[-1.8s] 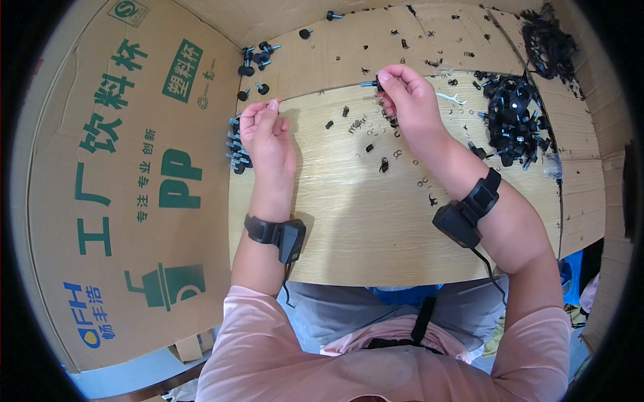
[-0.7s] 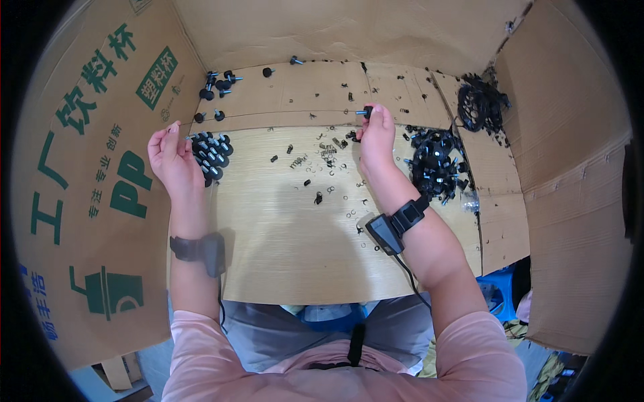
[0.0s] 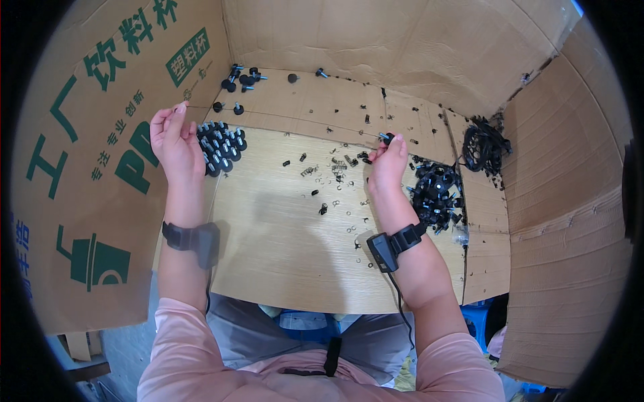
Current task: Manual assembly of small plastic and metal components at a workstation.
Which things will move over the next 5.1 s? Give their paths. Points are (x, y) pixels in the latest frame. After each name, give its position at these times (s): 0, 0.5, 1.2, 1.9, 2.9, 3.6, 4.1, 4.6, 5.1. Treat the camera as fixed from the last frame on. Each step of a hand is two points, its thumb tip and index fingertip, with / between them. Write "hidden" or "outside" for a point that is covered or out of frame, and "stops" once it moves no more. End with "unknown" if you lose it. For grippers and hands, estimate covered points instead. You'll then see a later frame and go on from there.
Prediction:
black plastic knob with threaded metal stud: (386, 139) (395, 140) (372, 136) (342, 145) (311, 162) hidden hidden hidden hidden
left hand: (178, 109)/(167, 110) (186, 107)/(179, 103) (304, 168)/(305, 159) (306, 169)/(309, 158) (299, 166)/(300, 158) (185, 142)/(187, 139) stops
right hand: (399, 135)/(388, 135) (410, 140)/(397, 138) (384, 130)/(373, 130) (349, 141)/(343, 138) (324, 160)/(321, 149) (312, 170)/(311, 166) stops

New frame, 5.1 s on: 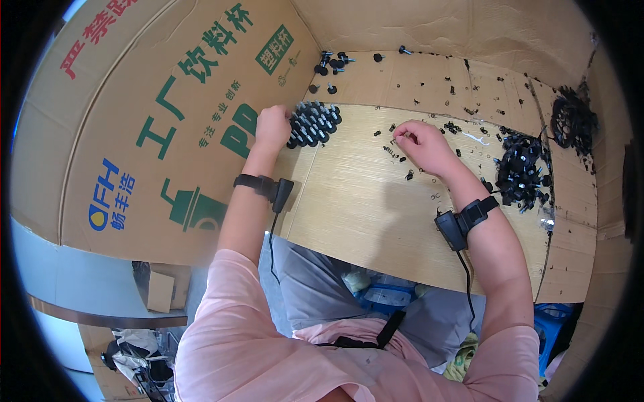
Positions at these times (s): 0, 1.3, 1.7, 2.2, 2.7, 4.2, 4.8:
left hand: (285, 118)/(287, 115) (287, 122)/(293, 111) (357, 173)/(346, 155) (398, 307)/(383, 295) (365, 319)/(322, 344) (375, 305)/(372, 276) (385, 303)/(380, 269)
right hand: (400, 139)/(399, 137) (401, 138)/(399, 135) (411, 140)/(407, 135) (416, 309)/(417, 316) (398, 326)/(395, 338) (392, 293)/(395, 296) (398, 284)/(402, 286)

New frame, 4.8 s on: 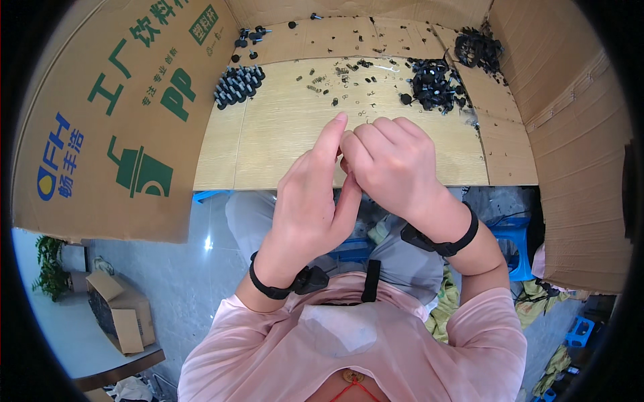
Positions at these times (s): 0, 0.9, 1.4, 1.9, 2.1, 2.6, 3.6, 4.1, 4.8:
left hand: (353, 176)/(339, 119) (399, 225)/(374, 188) (399, 224)/(374, 192) (395, 222)/(372, 198) (392, 220)/(372, 200) (391, 224)/(377, 203) (382, 218)/(379, 200) (374, 205)/(374, 195) (363, 201)/(364, 181)
right hand: (357, 159)/(361, 155) (404, 168)/(405, 149) (401, 165)/(401, 147) (397, 167)/(399, 152) (395, 166)/(397, 149) (394, 167)/(395, 154) (395, 171)/(409, 155) (401, 156)/(404, 149) (386, 145)/(382, 145)

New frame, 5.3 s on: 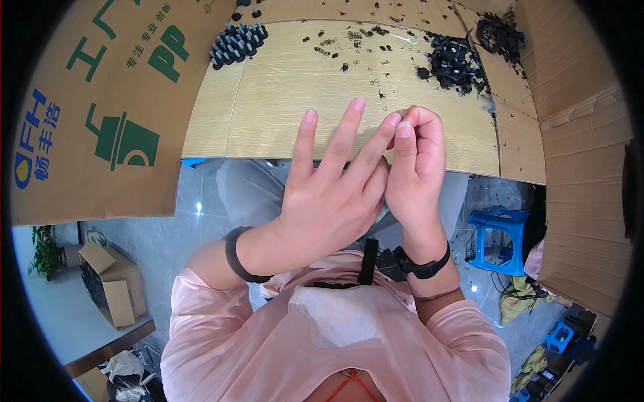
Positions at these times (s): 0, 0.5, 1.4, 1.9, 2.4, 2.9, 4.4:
left hand: (373, 184)/(375, 156) (361, 185)/(339, 183) outside outside outside/(290, 396) outside/(277, 395) (360, 170)/(305, 168)
right hand: (401, 121)/(398, 120) (418, 151)/(423, 142) (409, 161)/(407, 153) (408, 158)/(405, 152) (409, 154)/(405, 147) (412, 155)/(408, 148) (423, 150)/(421, 144)

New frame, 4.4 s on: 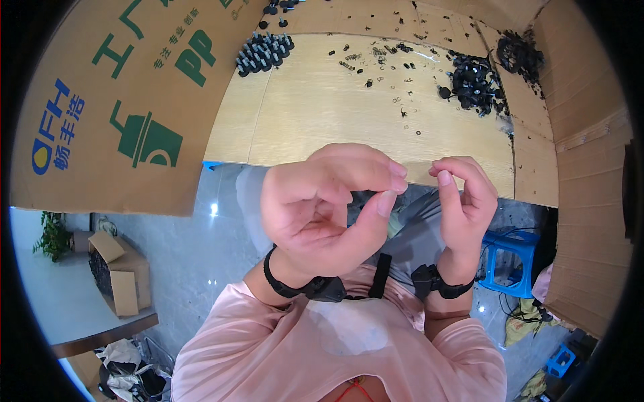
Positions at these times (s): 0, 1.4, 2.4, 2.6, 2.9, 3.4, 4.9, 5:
black plastic knob with threaded metal stud: (446, 92) (446, 92) (438, 90) (429, 70) (415, 56) (403, 60) (402, 68) (402, 67)
left hand: (381, 191)/(331, 188) outside/(329, 401) (420, 139)/(401, 118) (403, 87)/(392, 71) (400, 63)/(397, 55) (398, 62)/(395, 48) (400, 69)/(401, 57) (400, 68)/(401, 56)
right hand: (441, 172)/(439, 166) (482, 184)/(479, 175) (438, 92)/(440, 83) (433, 77)/(429, 69) (419, 56)/(415, 46) (407, 63)/(407, 54) (409, 71)/(408, 65) (409, 71)/(408, 65)

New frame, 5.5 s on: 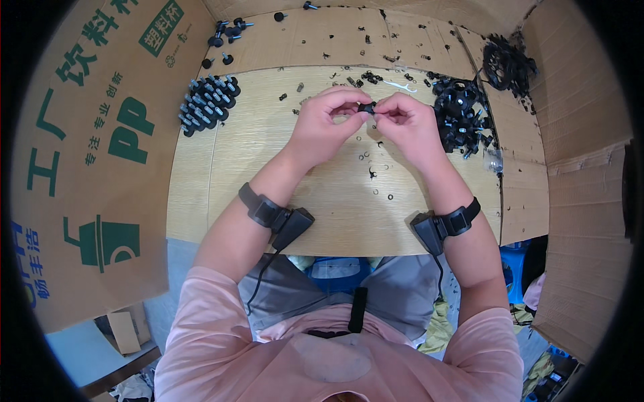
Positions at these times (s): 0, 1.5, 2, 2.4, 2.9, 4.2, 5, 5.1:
right hand: (377, 117)/(378, 113) (380, 108)/(374, 101) (381, 111)/(376, 104) (381, 112)/(378, 105) (377, 116)/(379, 108) (388, 100)/(381, 101) (381, 109)/(375, 110) (380, 110)/(376, 111)

